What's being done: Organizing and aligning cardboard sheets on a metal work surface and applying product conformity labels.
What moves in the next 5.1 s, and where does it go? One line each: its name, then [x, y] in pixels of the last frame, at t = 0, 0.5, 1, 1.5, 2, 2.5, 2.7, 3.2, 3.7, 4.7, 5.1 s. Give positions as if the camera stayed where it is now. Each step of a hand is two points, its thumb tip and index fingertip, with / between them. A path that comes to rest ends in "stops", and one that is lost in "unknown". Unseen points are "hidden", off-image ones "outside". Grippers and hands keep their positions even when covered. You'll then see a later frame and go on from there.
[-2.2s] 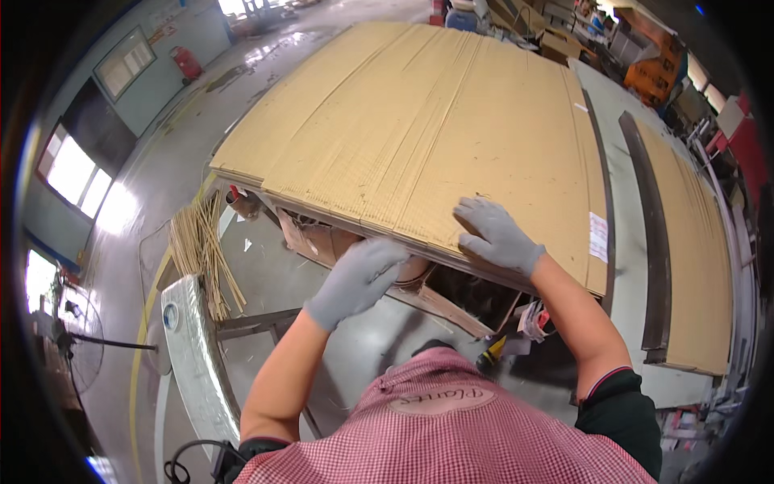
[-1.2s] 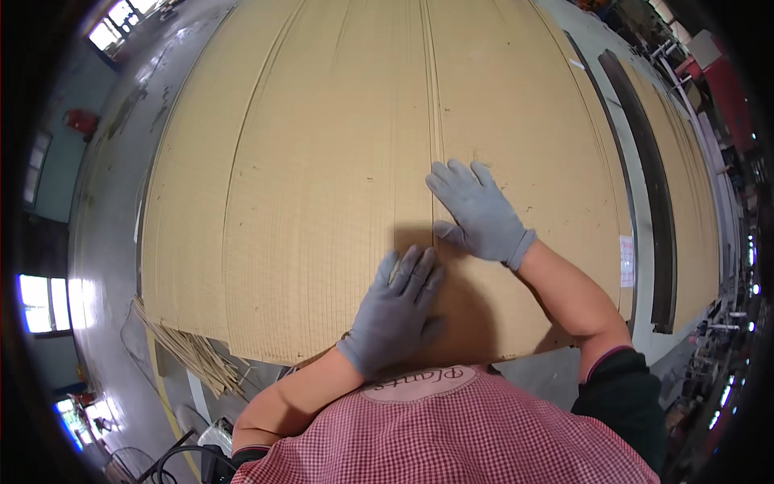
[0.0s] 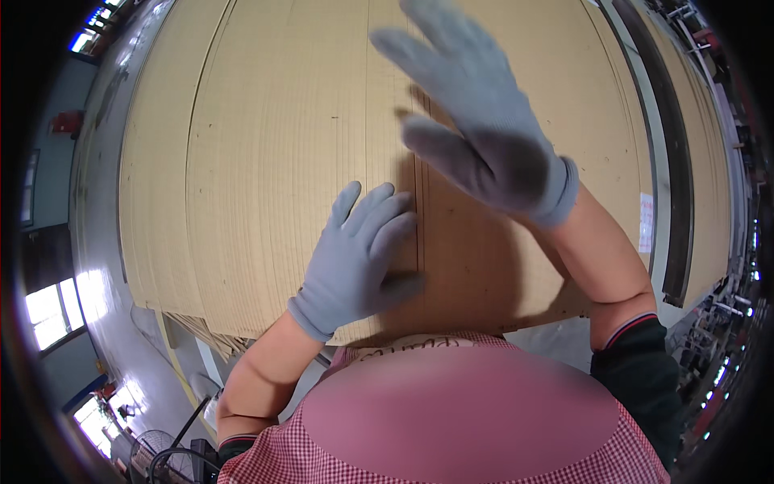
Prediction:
large spread stack of cardboard strips: [381, 133] [378, 132] [393, 78] stops
single long cardboard strip: hidden hidden hidden [422, 181] [418, 150] [399, 195] [397, 208] [398, 211] [382, 186] [391, 171] [389, 207]
left hand: [415, 279]/[418, 223] [399, 345]/[411, 328] [357, 389]/[375, 377] [422, 288]/[441, 238] [423, 289]/[437, 234] [414, 293]/[429, 238] [413, 289]/[429, 229] [410, 254]/[426, 193] [413, 185]/[436, 121] [373, 168]/[375, 99] [370, 202]/[373, 131]
right hand: [409, 145]/[385, 80] [377, 170]/[366, 110] [461, 382]/[444, 354] [455, 301]/[444, 291] [435, 296]/[432, 293] [390, 330]/[390, 304] [406, 355]/[401, 327] [406, 379]/[409, 346] [404, 398]/[410, 362] [419, 344]/[401, 314] [413, 400]/[419, 368]

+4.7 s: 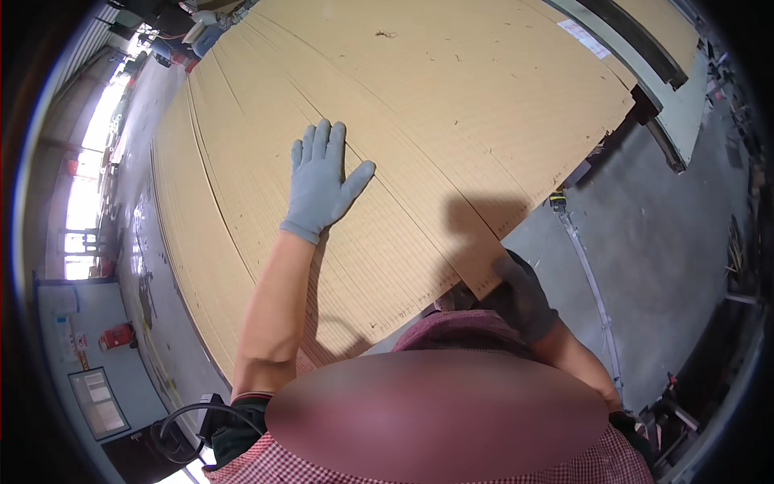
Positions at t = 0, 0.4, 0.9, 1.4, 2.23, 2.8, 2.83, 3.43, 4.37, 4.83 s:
large spread stack of cardboard strips: [357, 121] [357, 121] [357, 121] [357, 121] [357, 121] [357, 121] [357, 121] [357, 121] [357, 121] [343, 130]
single long cardboard strip: [381, 157] [404, 187] [402, 168] [401, 170] [427, 196] [361, 143] [365, 140] [337, 105] hidden hidden
left hand: [368, 166]/[334, 125] [381, 185]/[347, 140] [459, 317]/[481, 294] [430, 282]/[460, 258] [474, 281]/[499, 266] [460, 218]/[434, 163] [463, 217]/[437, 161] [440, 162]/[398, 123] [449, 167]/[398, 129] [449, 159]/[400, 125]
right hand: [507, 267]/[479, 261] [546, 330]/[533, 301] [506, 302]/[500, 270] [499, 306]/[498, 275] [539, 354]/[541, 317] [493, 276]/[477, 268] [497, 277]/[478, 273] [480, 199]/[455, 183] outside outside/[535, 13]

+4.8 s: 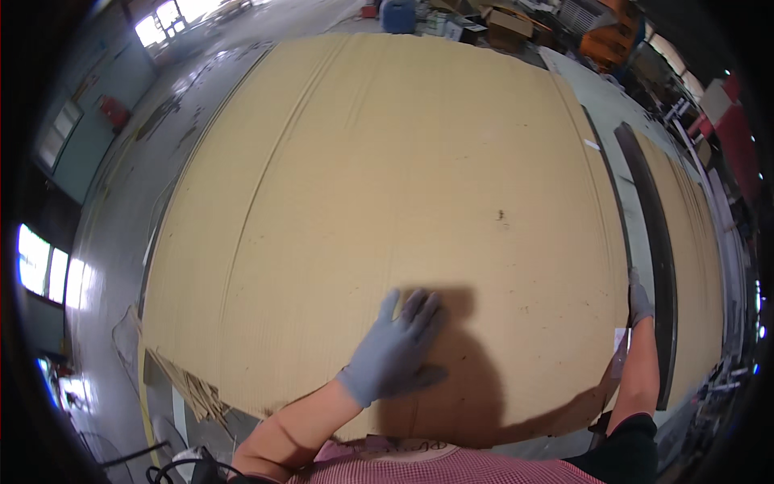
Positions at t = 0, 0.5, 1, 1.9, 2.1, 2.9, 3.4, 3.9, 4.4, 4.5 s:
large spread stack of cardboard strips: [405, 212] [403, 204] [397, 202] [373, 200] [372, 205] [364, 200] [336, 229] [324, 238] [249, 243] [247, 235]
left hand: [444, 369]/[441, 313] [401, 392]/[410, 345] [274, 348]/[270, 294] [250, 384]/[258, 353] [191, 412]/[200, 412] [150, 340]/[145, 319] [150, 332]/[149, 316] [188, 437]/[191, 434] [167, 396]/[168, 390] [152, 351]/[153, 344]
right hand: [633, 268]/[619, 278] [410, 190]/[425, 153] [404, 147]/[429, 120] [277, 157]/[298, 127] [289, 158]/[308, 131] [279, 179]/[302, 154] [247, 246]/[265, 214] [244, 244]/[261, 213] [155, 331]/[158, 293] [156, 323]/[160, 290]

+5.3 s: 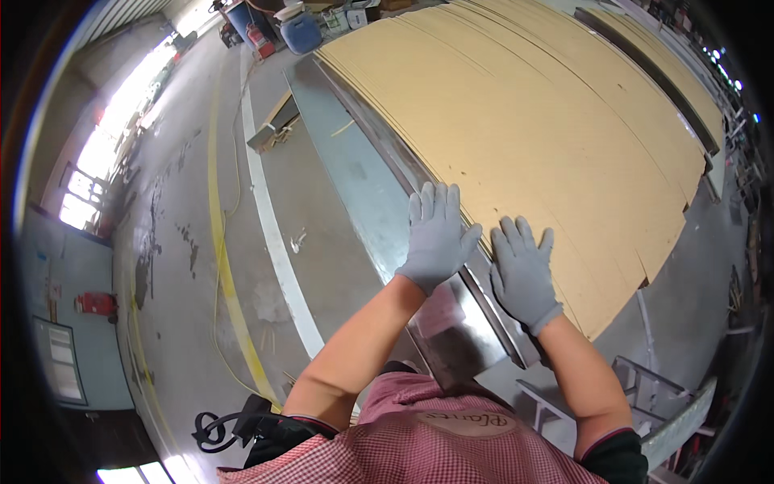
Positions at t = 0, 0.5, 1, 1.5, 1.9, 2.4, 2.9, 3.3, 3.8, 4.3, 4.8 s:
large spread stack of cardboard strips: [550, 139] [510, 98] [471, 80] [453, 54] [406, 40] stops
left hand: [472, 228]/[448, 187] [401, 130]/[381, 102] [354, 101]/[347, 81] [346, 105]/[351, 86] [282, 108]/[289, 101] [283, 106]/[287, 108] [282, 107]/[282, 111] [307, 76]/[308, 79] [306, 73]/[309, 77] [306, 67]/[303, 68] [308, 60]/[308, 62]
right hand: [496, 266]/[500, 231] [510, 266]/[532, 231] [500, 268]/[530, 234] [395, 129]/[410, 106] [318, 75]/[326, 64] [320, 92]/[335, 81] [339, 99]/[346, 98] [318, 85]/[331, 80] [341, 89]/[353, 101] [321, 69]/[324, 71] [321, 102]/[324, 120]

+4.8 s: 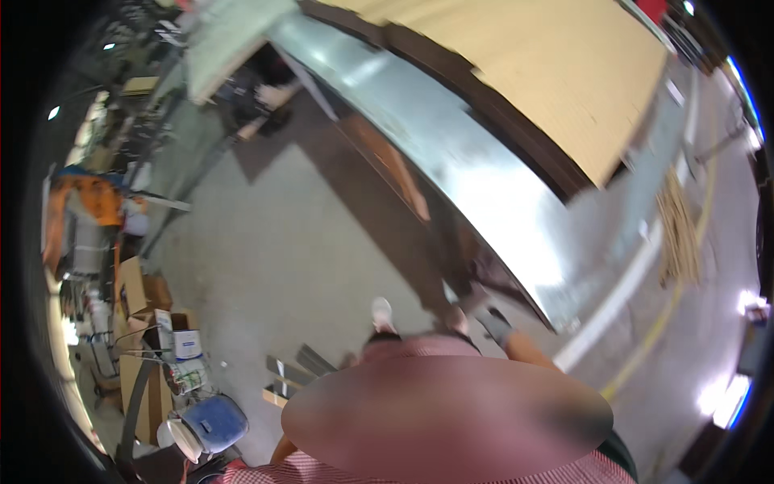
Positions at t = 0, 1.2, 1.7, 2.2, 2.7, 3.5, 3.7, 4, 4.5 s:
large spread stack of cardboard strips: [562, 67] [562, 67] [562, 67] [562, 67] [562, 67] [476, 27] [477, 31] [484, 45] [508, 59]
long square metal bar: hidden [350, 169] [381, 73] [360, 40] [327, 49] [370, 26] [373, 25] [380, 29] [416, 27]
left hand: [333, 386]/[335, 386] [331, 161]/[361, 161] [326, 64]/[339, 75] [282, 17]/[287, 19] [276, 24]/[281, 28] [304, 2]/[309, 5] [305, 1]/[310, 6] [299, 9]/[297, 8] [282, 8]/[284, 2]
right hand: [469, 313]/[478, 308] [550, 433]/[553, 432] [614, 308]/[622, 301] [625, 314]/[623, 307] [619, 319]/[614, 312] [642, 274]/[635, 272] [646, 282]/[639, 280] [642, 313]/[637, 308] [640, 291]/[633, 287]

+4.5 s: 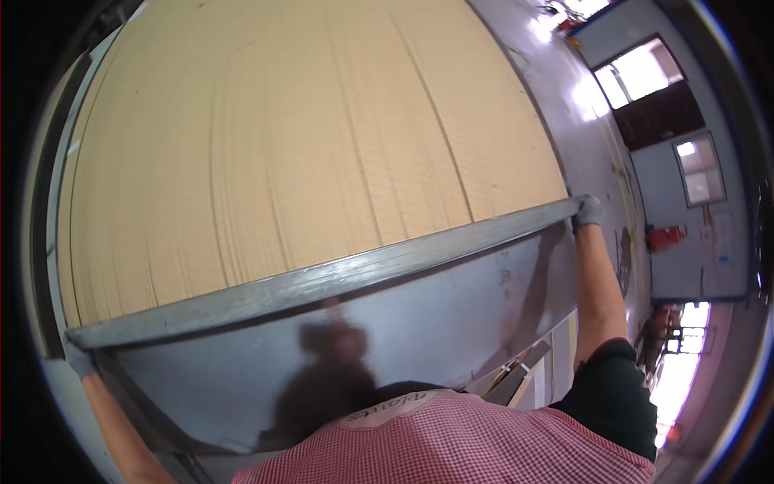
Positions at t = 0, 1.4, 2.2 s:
long square metal bar: [339, 278] [293, 315] [293, 315]
left hand: [69, 343]/[60, 333] [57, 253]/[72, 260] [60, 239]/[69, 244]
right hand: [570, 197]/[562, 196] [536, 125]/[529, 137] [522, 105]/[520, 120]

